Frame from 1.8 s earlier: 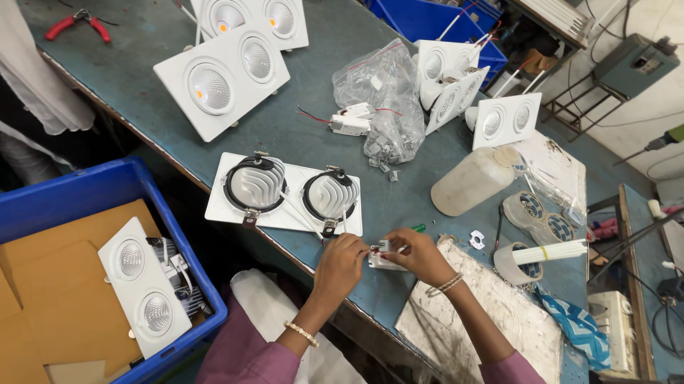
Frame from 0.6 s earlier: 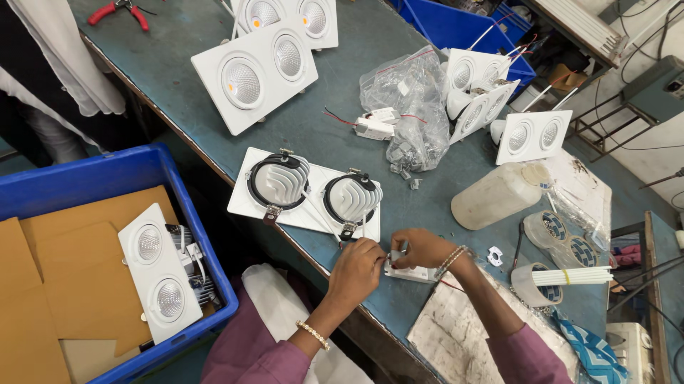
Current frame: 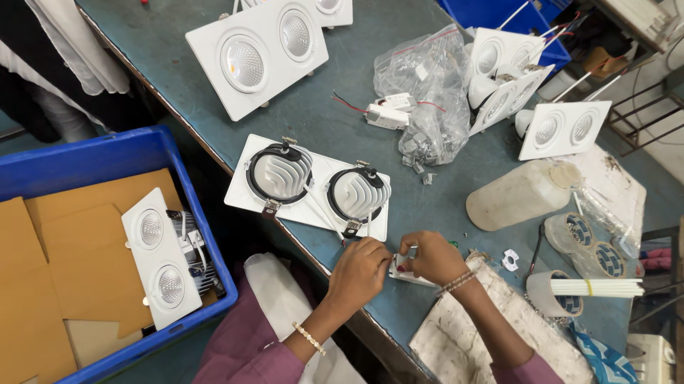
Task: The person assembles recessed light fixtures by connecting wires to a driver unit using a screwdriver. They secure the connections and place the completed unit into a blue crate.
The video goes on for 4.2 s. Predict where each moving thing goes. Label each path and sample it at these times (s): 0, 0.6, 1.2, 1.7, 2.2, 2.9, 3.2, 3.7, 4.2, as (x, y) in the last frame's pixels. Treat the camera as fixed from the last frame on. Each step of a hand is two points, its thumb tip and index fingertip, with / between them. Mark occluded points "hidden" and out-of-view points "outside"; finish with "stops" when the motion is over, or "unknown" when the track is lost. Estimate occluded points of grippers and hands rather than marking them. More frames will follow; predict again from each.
white twin downlight fixture: (310, 190) (310, 190) (310, 190) (314, 194) (320, 188) (317, 165) (316, 169) (319, 222) (322, 227)
white LED driver box: (411, 274) (405, 286) (407, 281) (418, 177) (374, 224) stops
white LED driver box: (387, 117) (387, 117) (387, 117) (387, 117) (387, 117) (387, 111) (425, 118) (398, 272) (392, 280)
left hand: (393, 255)/(394, 254) (408, 302)/(401, 278) (407, 291)/(399, 277) (325, 252)/(339, 236) (341, 232)/(336, 230) (378, 193)/(374, 185) (370, 199)/(365, 193) (401, 278)/(394, 267) (392, 283)/(390, 275)
right hand: (402, 267)/(405, 255) (397, 293)/(409, 273) (392, 283)/(402, 270) (405, 218)/(392, 207) (370, 204)/(393, 172) (387, 117)/(367, 84) (415, 119)/(429, 108) (416, 280)/(414, 300) (401, 282)/(397, 271)

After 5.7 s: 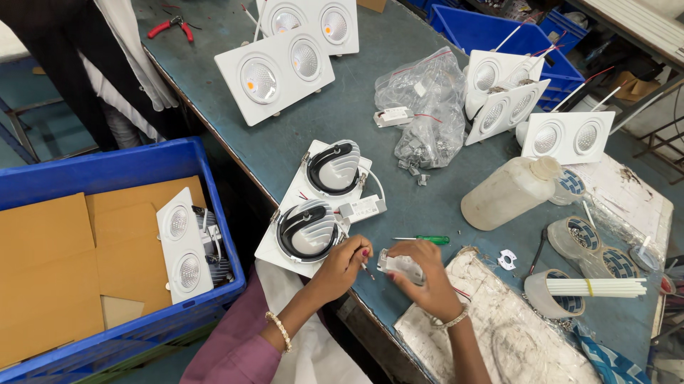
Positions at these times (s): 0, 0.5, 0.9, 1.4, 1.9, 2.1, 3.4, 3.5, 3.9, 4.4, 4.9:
left hand: (365, 248)/(367, 254) (374, 262)/(374, 254) (379, 271)/(379, 258) (373, 269)/(374, 263) stops
right hand: (390, 278)/(392, 256) (377, 274)/(378, 265) (386, 269)/(386, 260) (380, 269)/(383, 260) (392, 264)/(388, 254) (383, 274)/(384, 261) (391, 267)/(388, 255) (385, 269)/(382, 258) (391, 269)/(386, 270) (401, 258)/(399, 255) (434, 251)/(433, 239)

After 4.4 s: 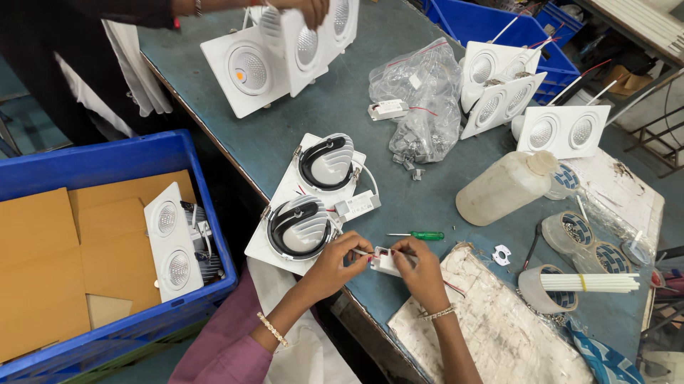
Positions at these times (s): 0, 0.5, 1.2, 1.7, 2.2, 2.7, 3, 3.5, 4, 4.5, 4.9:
white LED driver box: (392, 262) (396, 274) stops
green screwdriver: (420, 235) (417, 237) (420, 263) (406, 266) stops
left hand: (369, 260)/(370, 253) (367, 263)/(367, 257) (367, 272)/(367, 266) (366, 274)/(366, 269) (367, 275)/(367, 270) (370, 276)/(370, 270) (371, 276)/(370, 272) (372, 278)/(373, 272) (375, 274)/(374, 269) stops
right hand: (395, 255)/(394, 252) (429, 248)/(429, 235) (463, 240)/(444, 271) (445, 250)/(426, 275) (444, 252)/(425, 272) (436, 259)/(421, 279) (437, 259)/(422, 280) (436, 257)/(422, 279) (438, 254)/(425, 275) (440, 254)/(428, 276) (440, 253)/(431, 276)

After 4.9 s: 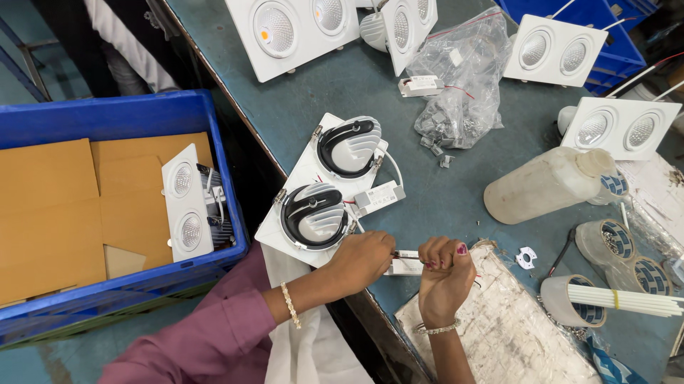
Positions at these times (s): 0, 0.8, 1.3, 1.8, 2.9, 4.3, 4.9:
right hand: (463, 246)/(449, 269) (476, 251)/(455, 272) (466, 253)/(450, 279) (468, 244)/(449, 263) (461, 227)/(445, 254) (455, 224)/(444, 250) (455, 222)/(443, 249)

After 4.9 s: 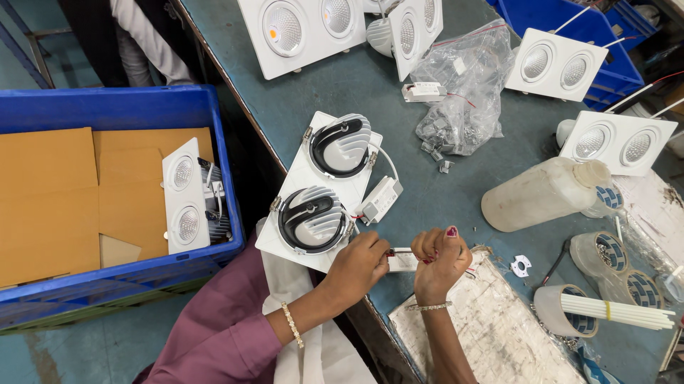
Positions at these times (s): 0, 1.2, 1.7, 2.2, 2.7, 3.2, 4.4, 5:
white LED driver box: (403, 260) (402, 260) (402, 260) (401, 260) (401, 258) (415, 235) (411, 251) (410, 251)
green screwdriver: (420, 251) (421, 251) (421, 251) (419, 251) (419, 248) (445, 235) (448, 225) (448, 225)
left hand: (385, 259)/(386, 251) (385, 256)/(384, 253) (383, 259)/(380, 252) (383, 257)/(382, 253) (379, 258)/(384, 246) (386, 233)/(397, 223) (383, 239)/(385, 222) (382, 245)/(384, 221)
right hand: (454, 229)/(442, 255) (451, 229)/(437, 253) (452, 230)/(438, 255) (447, 228)/(435, 255) (446, 225)/(435, 250) (426, 233)/(426, 223) (435, 178)/(448, 173) (429, 176)/(440, 163)

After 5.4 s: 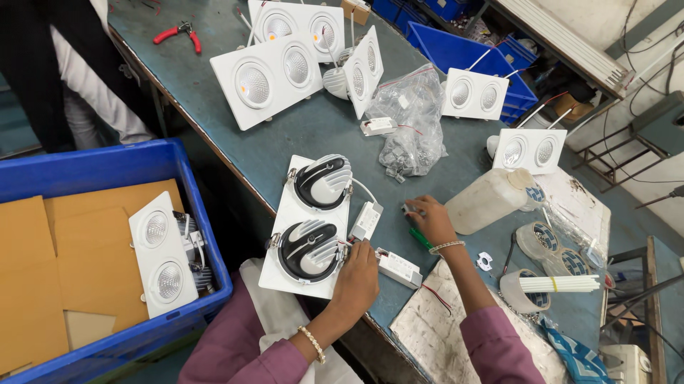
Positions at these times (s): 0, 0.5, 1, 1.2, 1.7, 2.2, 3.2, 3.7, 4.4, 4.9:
white LED driver box: (399, 269) (397, 272) (401, 273) (399, 271) (392, 270) (388, 266) (390, 271) (392, 265) (301, 207) (288, 209)
small grey plastic cap: (407, 209) (382, 252) (381, 251) (380, 252) hidden hidden hidden hidden hidden hidden
left hand: (372, 267)/(372, 248) (372, 269)/(372, 248) (372, 267)/(371, 247) (371, 268)/(371, 253) (369, 266)/(371, 248) (377, 272)/(374, 259) (376, 273)/(377, 262) (382, 280)/(381, 253) (250, 275)/(244, 259) (261, 220)/(276, 218)
right hand: (404, 210)/(402, 196) (386, 258)/(389, 245) (381, 258)/(388, 248) (380, 257)/(391, 249) (376, 257)/(382, 248) (380, 278)/(384, 255) (383, 280)/(386, 263) (391, 273)/(389, 255) (358, 201)/(351, 201) (384, 221)/(364, 203)

